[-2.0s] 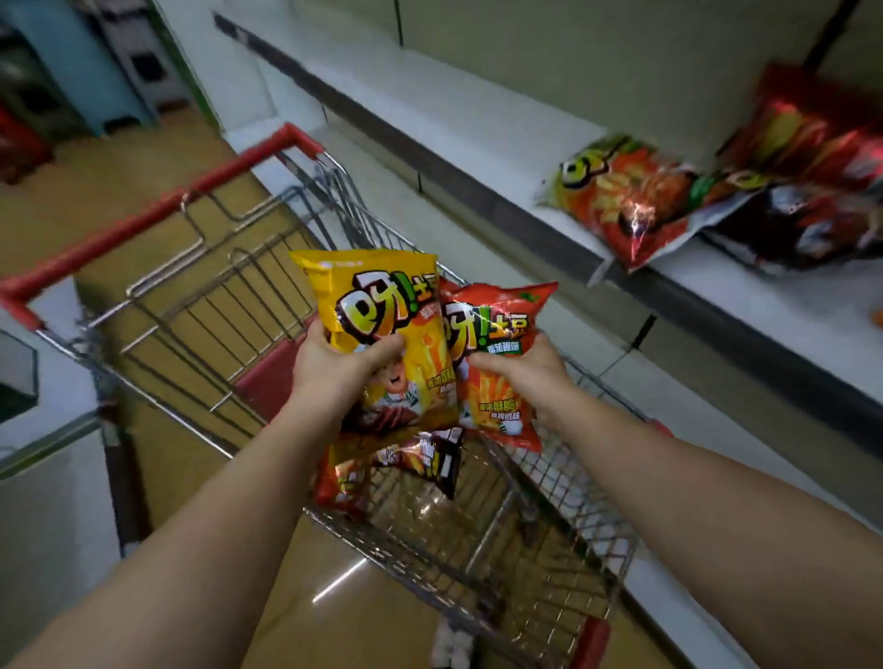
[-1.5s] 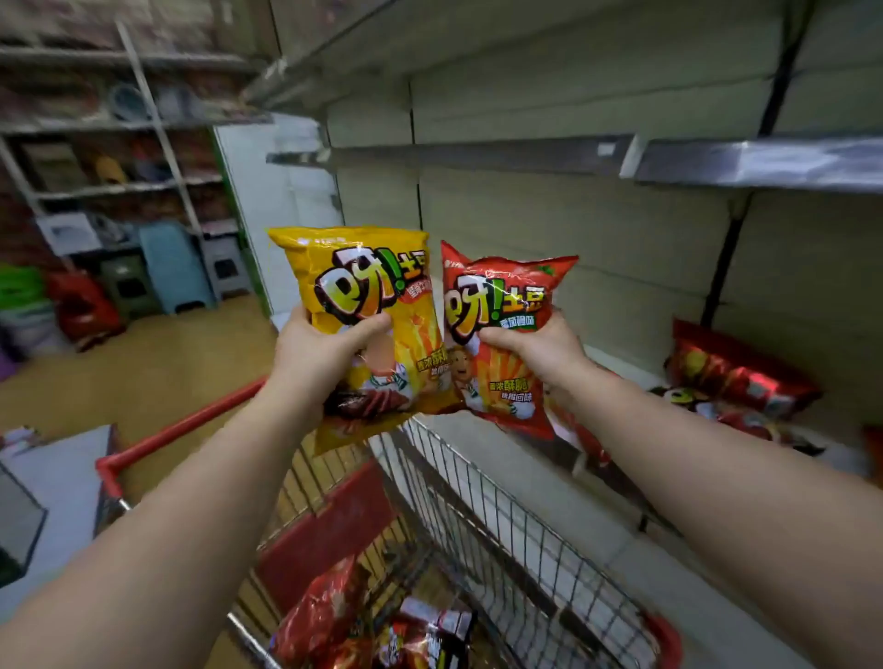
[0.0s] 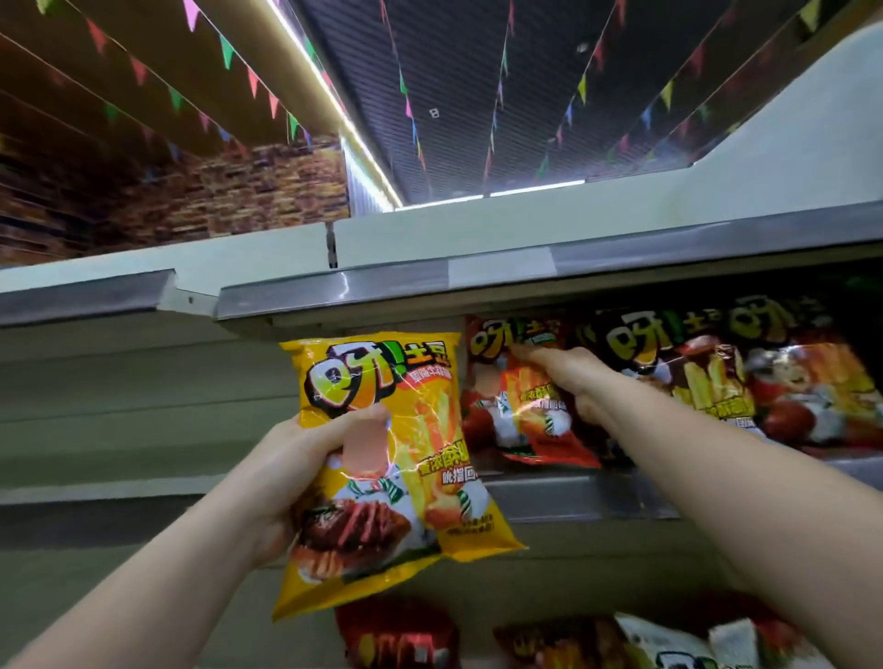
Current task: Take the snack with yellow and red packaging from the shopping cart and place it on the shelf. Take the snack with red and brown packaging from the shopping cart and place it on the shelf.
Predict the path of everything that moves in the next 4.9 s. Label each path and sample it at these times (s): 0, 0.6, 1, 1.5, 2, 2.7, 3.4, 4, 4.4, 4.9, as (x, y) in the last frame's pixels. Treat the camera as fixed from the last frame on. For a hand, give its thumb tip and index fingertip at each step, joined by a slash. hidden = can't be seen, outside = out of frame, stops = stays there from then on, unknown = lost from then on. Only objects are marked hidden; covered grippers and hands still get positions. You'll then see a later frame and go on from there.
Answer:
yellow potato snack bag: (386, 462) (434, 431) (521, 387) (549, 389) (558, 394) stops
left hand: (407, 442)/(389, 461) (423, 404)/(419, 416) (516, 356)/(488, 374) (538, 369)/(499, 374) (358, 407)/(361, 408) outside unknown
right hand: (502, 351)/(518, 365) (514, 352)/(554, 333) (585, 336)/(578, 298) (590, 361)/(573, 320) (430, 417)/(397, 396) outside outside unknown

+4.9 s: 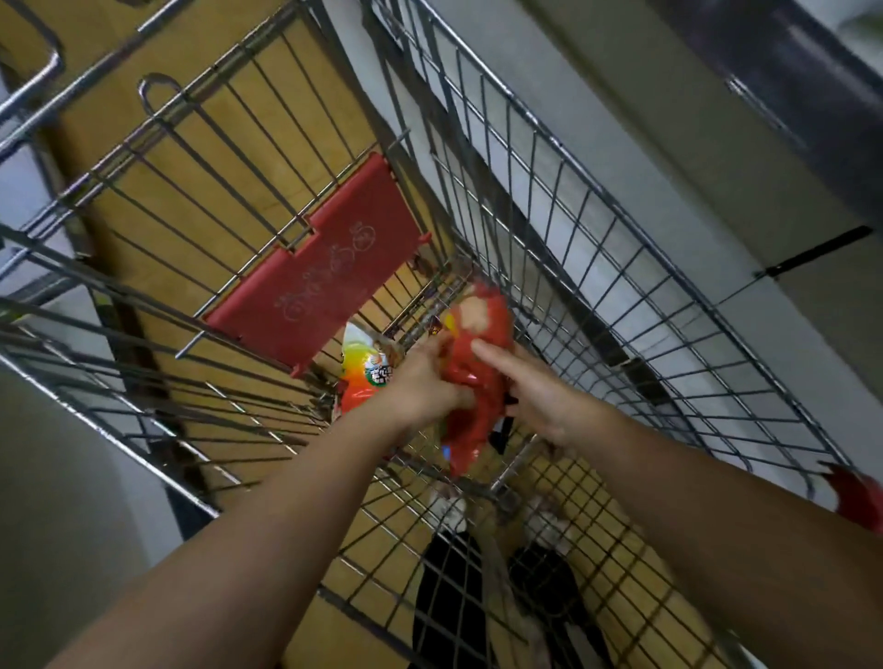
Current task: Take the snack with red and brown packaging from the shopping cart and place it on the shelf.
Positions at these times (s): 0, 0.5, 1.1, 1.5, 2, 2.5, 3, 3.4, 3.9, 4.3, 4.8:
red Lay's chip bag: (473, 375) (496, 408) (430, 389) (385, 395) (374, 394) (370, 378) (321, 314) (143, 279) hidden hidden hidden
dark brown potato snack bag: (502, 425) (502, 425) (480, 395) (470, 381) (464, 356) (468, 369) (469, 340) (533, 403) hidden hidden hidden
left hand: (476, 399)/(454, 338) (468, 392)/(444, 359) (443, 370)/(417, 366) (413, 365)/(377, 369) (398, 364)/(355, 369) (389, 345)/(331, 346) (356, 289)/(285, 267) (185, 188)/(44, 102) unknown
right hand: (462, 352)/(460, 340) (514, 407)/(493, 378) (462, 368)/(451, 364) (471, 397)/(481, 363) (471, 388)/(469, 322) (474, 392)/(481, 336) (484, 336)/(469, 352) (575, 380)/(528, 354) unknown

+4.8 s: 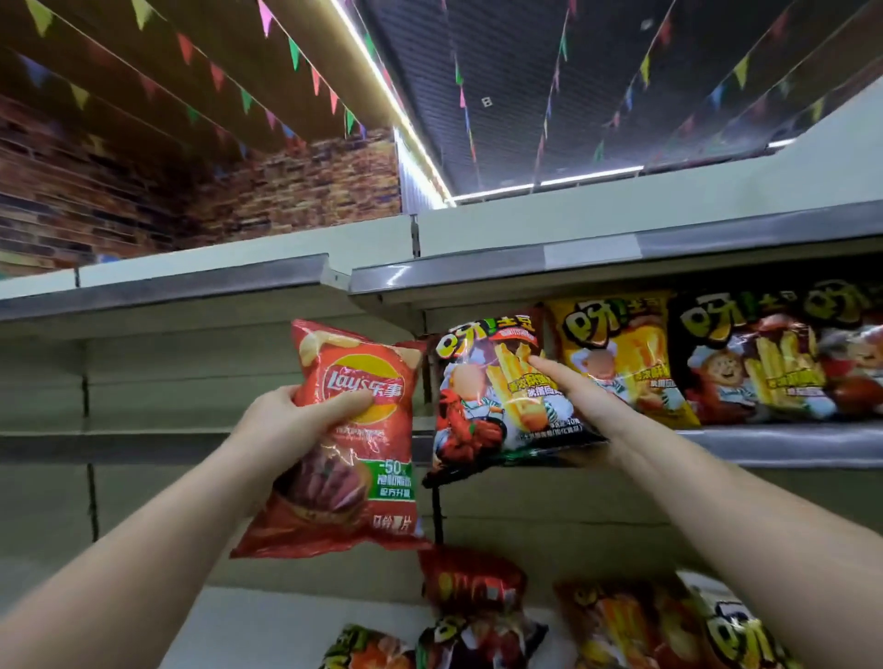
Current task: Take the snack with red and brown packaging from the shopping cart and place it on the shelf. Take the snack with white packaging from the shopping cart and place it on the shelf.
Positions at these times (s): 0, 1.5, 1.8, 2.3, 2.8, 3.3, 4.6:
red Lay's chip bag: (348, 444) (445, 366) (446, 365) (500, 356) (506, 357) (509, 355) hidden
dark brown potato snack bag: (504, 393) (510, 347) (503, 348) (542, 325) (542, 325) hidden hidden
left hand: (384, 405)/(351, 411) (450, 353)/(440, 374) (451, 348)/(436, 367) (508, 334)/(490, 339) (501, 332)/(481, 345) (520, 382)/(475, 343) outside
right hand: (526, 358)/(510, 387) (513, 342)/(543, 333) (495, 343)/(531, 311) (535, 346)/(533, 322) (530, 368)/(530, 349) (521, 371)/(524, 356) outside

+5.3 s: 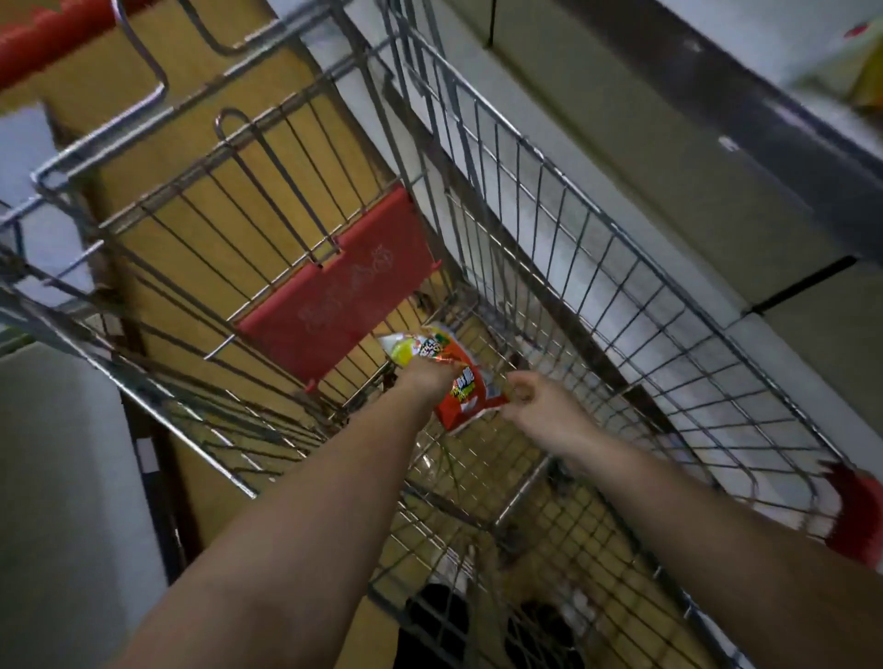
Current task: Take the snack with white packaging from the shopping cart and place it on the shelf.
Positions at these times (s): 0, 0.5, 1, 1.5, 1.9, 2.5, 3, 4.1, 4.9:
white and orange snack bag: (448, 375) (447, 374) (462, 358) (469, 338) hidden hidden hidden hidden hidden
left hand: (456, 368)/(441, 372) (468, 367)/(420, 384) (476, 343)/(449, 359) (470, 291)/(460, 322) unknown
right hand: (490, 408)/(498, 372) (496, 417)/(499, 398) (506, 373)/(516, 353) (566, 354)/(556, 305) unknown

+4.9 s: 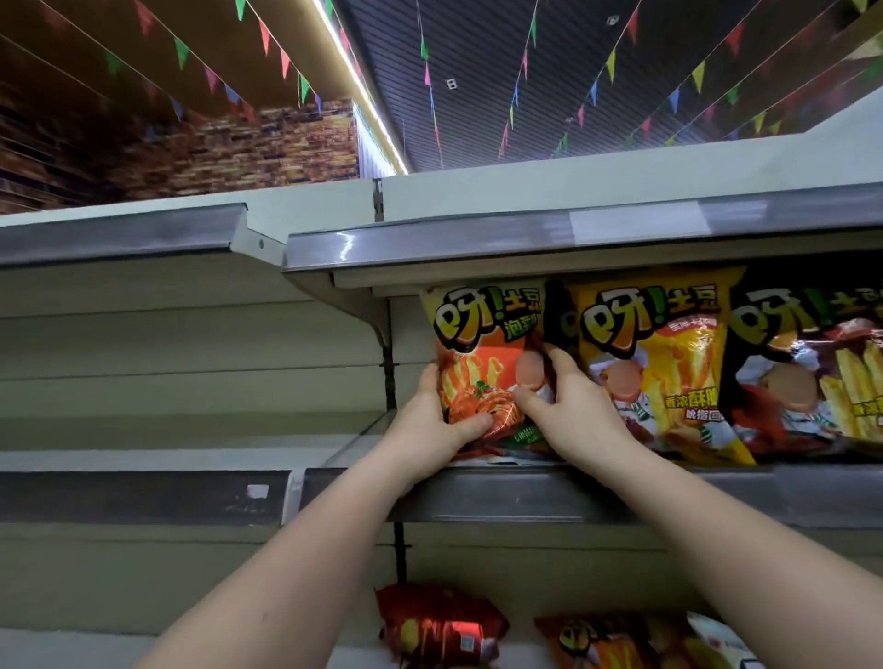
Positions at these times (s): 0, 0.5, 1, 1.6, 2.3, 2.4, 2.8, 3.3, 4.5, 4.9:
dark brown potato snack bag: outside outside outside outside outside outside outside outside (477, 650) outside
left hand: (495, 414)/(447, 356) (426, 427)/(420, 413) outside outside outside outside outside outside outside outside
right hand: (510, 382)/(541, 334) (487, 447)/(480, 388) outside outside outside outside outside/(450, 664) outside (471, 650)/(502, 600) outside

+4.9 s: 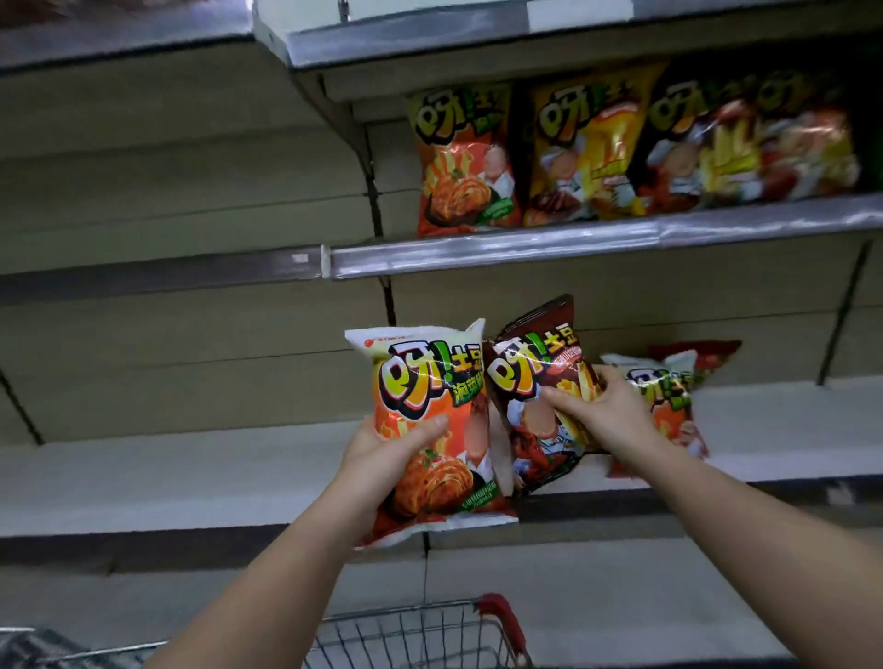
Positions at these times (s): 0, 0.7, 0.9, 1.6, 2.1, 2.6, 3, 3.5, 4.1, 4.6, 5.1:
white and orange snack bag: (430, 430) outside outside hidden outside outside outside outside outside outside outside
dark brown potato snack bag: (542, 397) outside outside hidden outside outside outside outside outside outside outside
left hand: (451, 422)/(427, 409) outside/(812, 344) outside unknown
right hand: (540, 388)/(575, 367) outside outside unknown

